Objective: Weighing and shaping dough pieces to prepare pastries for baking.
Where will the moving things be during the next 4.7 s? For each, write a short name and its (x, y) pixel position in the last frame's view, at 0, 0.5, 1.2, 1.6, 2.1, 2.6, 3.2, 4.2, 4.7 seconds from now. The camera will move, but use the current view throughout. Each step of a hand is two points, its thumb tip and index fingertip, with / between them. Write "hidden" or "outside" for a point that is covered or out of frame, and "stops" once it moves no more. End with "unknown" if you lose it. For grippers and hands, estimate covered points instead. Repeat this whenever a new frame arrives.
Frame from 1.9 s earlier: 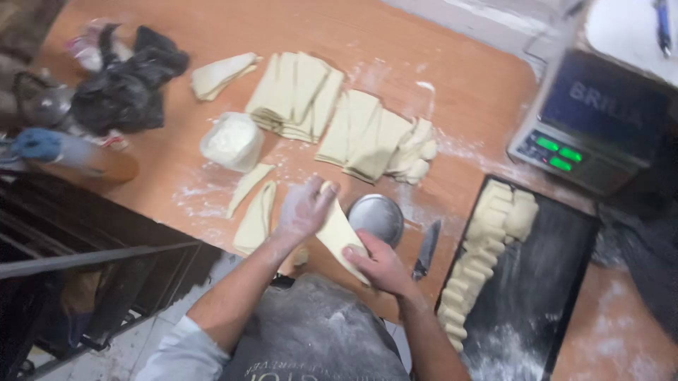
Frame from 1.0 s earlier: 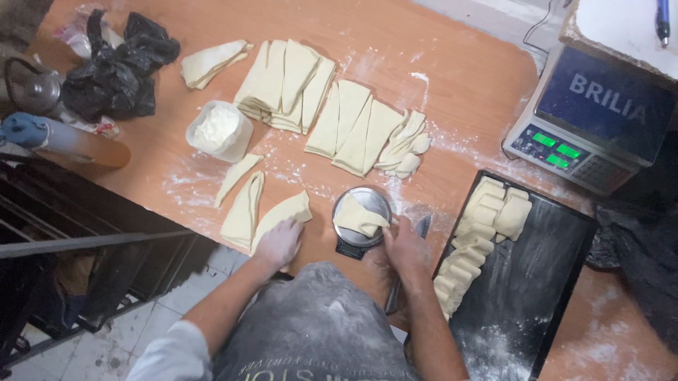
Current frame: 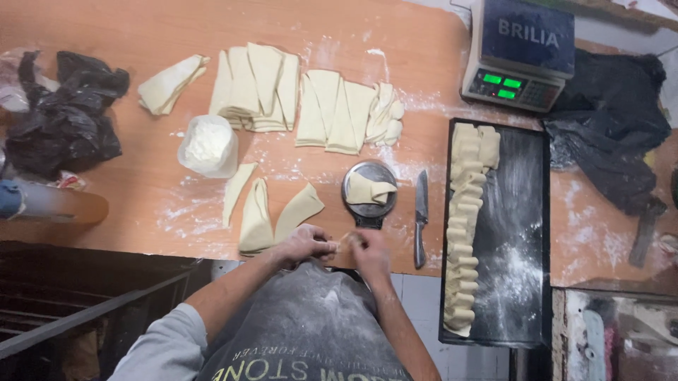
dough triangle: (367, 190) (367, 190) (367, 190) (367, 190) (367, 190) (367, 190) (367, 190) (372, 204) (379, 207)
small dough bit: (337, 246) (304, 254) (361, 258) hidden hidden hidden hidden hidden hidden
left hand: (335, 242)/(331, 246) (308, 251)/(308, 252) (360, 257)/(353, 253) (367, 230)/(361, 228) (368, 192)/(366, 188) (317, 225)/(314, 220) (328, 219)/(327, 215) (362, 233)/(362, 195) (360, 197)/(352, 185)
right hand: (352, 238)/(353, 230) (359, 220)/(361, 209) (360, 266)/(362, 255) (407, 265)/(404, 252) (422, 265)/(419, 253) (398, 254)/(394, 244) (392, 241)/(392, 231) (393, 213)/(395, 200) (412, 212)/(414, 210)

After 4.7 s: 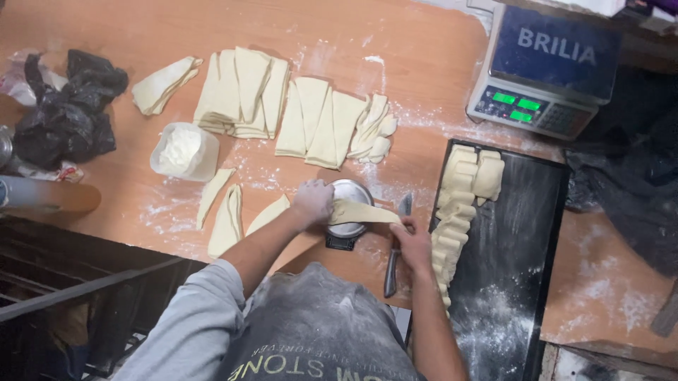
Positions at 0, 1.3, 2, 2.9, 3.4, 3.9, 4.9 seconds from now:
dough triangle: (360, 214) (494, 183) (489, 170) stops
short dough scrap: hidden hidden (314, 199) (386, 175) (426, 147) stops
twisted dough scrap: hidden hidden hidden hidden (379, 123) (379, 123) (407, 142)
long dough strip: hidden hidden hidden hidden hidden (331, 181) (297, 211)
left hand: (334, 204)/(328, 190) (429, 164)/(435, 151) (311, 194)/(306, 178) (321, 191)/(327, 188) (326, 193)/(327, 194) (334, 181)/(338, 181) (296, 226)/(294, 219)
right hand: (390, 225)/(395, 223) (495, 197)/(508, 183) (313, 208)/(314, 182) (396, 156)/(401, 148) (378, 136)/(393, 140) (365, 156)/(369, 155) (410, 130)/(419, 125)

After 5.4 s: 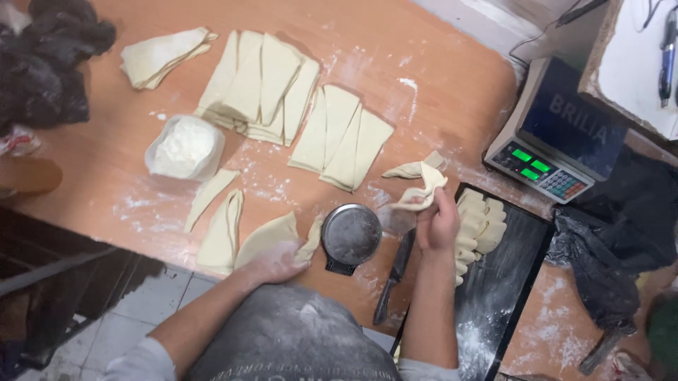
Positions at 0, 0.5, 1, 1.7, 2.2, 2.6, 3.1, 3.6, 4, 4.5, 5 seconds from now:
dough triangle: (267, 236) (267, 236) (267, 236) (267, 236) (267, 236) (267, 236) (276, 223) (282, 255) (302, 272) (349, 248) (338, 214)
thin curved dough strip: (424, 190) (302, 258) (289, 261) (307, 253) (299, 251) (300, 217) (291, 214) stops
long dough strip: (310, 239) (291, 252) (282, 256) (310, 220) (304, 181) (285, 168) stops
small flat dough scrap: hidden hidden (278, 275) (283, 227) (288, 186) (269, 181) stops
left hand: (309, 262)/(304, 246) (286, 275)/(285, 249) (276, 261)/(275, 252) (315, 228)/(314, 218) (277, 186)/(284, 163) (267, 238)/(267, 217) (270, 229)/(267, 216) (257, 265)/(252, 250) (308, 250)/(312, 253) (337, 209)/(319, 199) (305, 219)/(295, 208)
right hand: (440, 189)/(431, 177) (323, 255)/(323, 243) (320, 251)/(329, 241) (317, 264)/(326, 257) (321, 243)/(325, 236) (315, 246)/(328, 239) (329, 252)/(341, 235) (280, 272)/(281, 255) (301, 283)/(305, 282) (392, 285)/(392, 291) (358, 234)/(365, 236)

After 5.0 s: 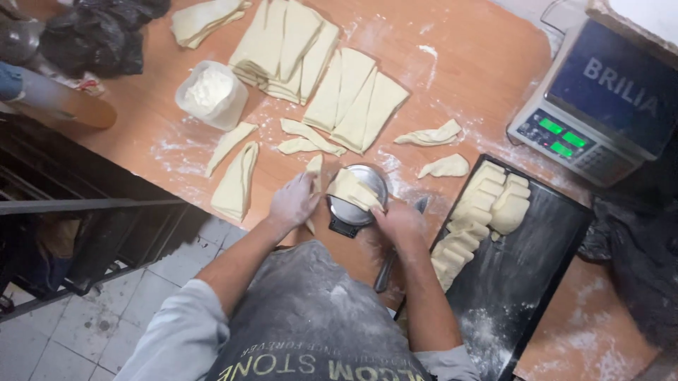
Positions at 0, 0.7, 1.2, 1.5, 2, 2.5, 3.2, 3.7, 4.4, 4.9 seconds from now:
small dough sliver: hidden (299, 203) (319, 230) (317, 245) (280, 234) (300, 255) (331, 263) (313, 250) (286, 231) (286, 231)
left hand: (319, 186)/(312, 176) (298, 214)/(290, 205) (317, 227)/(319, 219) (317, 243)/(315, 246) (281, 234)/(281, 226) (297, 251)/(300, 245) (324, 260)/(321, 257) (314, 256)/(315, 248) (308, 196)/(307, 191) (322, 190)/(336, 167)
right hand: (371, 206)/(380, 212) (367, 272)/(377, 277) (335, 250)/(345, 231) (318, 249)/(324, 239) (342, 192)/(350, 178) (297, 255)/(302, 249) (326, 267)/(331, 255) (357, 217)/(359, 211) (357, 231)/(364, 221) (367, 237)/(374, 226)

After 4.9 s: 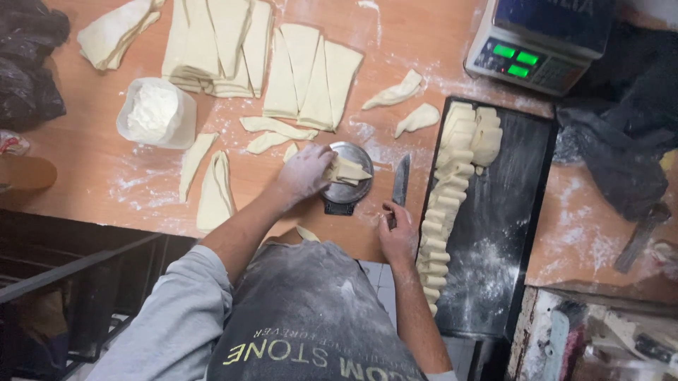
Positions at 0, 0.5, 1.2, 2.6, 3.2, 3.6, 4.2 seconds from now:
dough triangle: (347, 170) (347, 166) (340, 171) (492, 158) (496, 153) stops
dough triangle: (215, 195) (215, 195) (215, 195) (215, 195) (215, 195) (215, 195) (193, 190)
left hand: (327, 182)/(335, 154) (327, 170)/(331, 161) (323, 177)/(322, 163) (497, 150)/(523, 132) (298, 230)/(292, 215) (227, 260)/(227, 249) (183, 198)/(192, 182)
right hand: (384, 215)/(387, 203) (388, 219)/(391, 206) (352, 184)/(363, 179) (478, 185)/(502, 186) (485, 173)/(499, 170) (239, 193)/(243, 180) (188, 225)/(191, 210)

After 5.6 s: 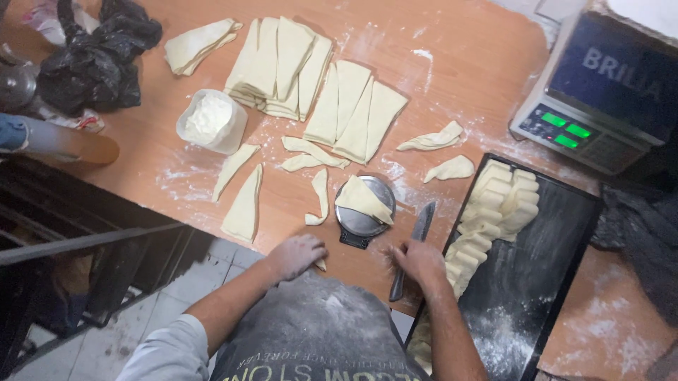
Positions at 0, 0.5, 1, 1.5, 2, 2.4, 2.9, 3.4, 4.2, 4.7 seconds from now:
thin curved dough strip: (320, 197) (320, 197) (320, 197) (316, 197) (323, 239) (299, 243) (291, 262) (307, 271) (338, 267) hidden
left hand: (316, 260)/(323, 252) (313, 263)/(313, 253) (289, 254)/(290, 245) (308, 243)/(314, 233) (314, 240)/(313, 240) (299, 246)/(301, 232) (292, 262)/(287, 253) (300, 266)/(300, 263) (338, 270)/(333, 264) (315, 265)/(310, 258)
right hand: (392, 251)/(403, 255) (321, 263)/(327, 254) (349, 221)/(354, 210) (318, 259)/(325, 240) (317, 241)/(320, 234) (350, 223)/(357, 210) (293, 268)/(298, 259) (299, 279)/(305, 266) (344, 271)/(346, 265) (354, 230)/(357, 224)

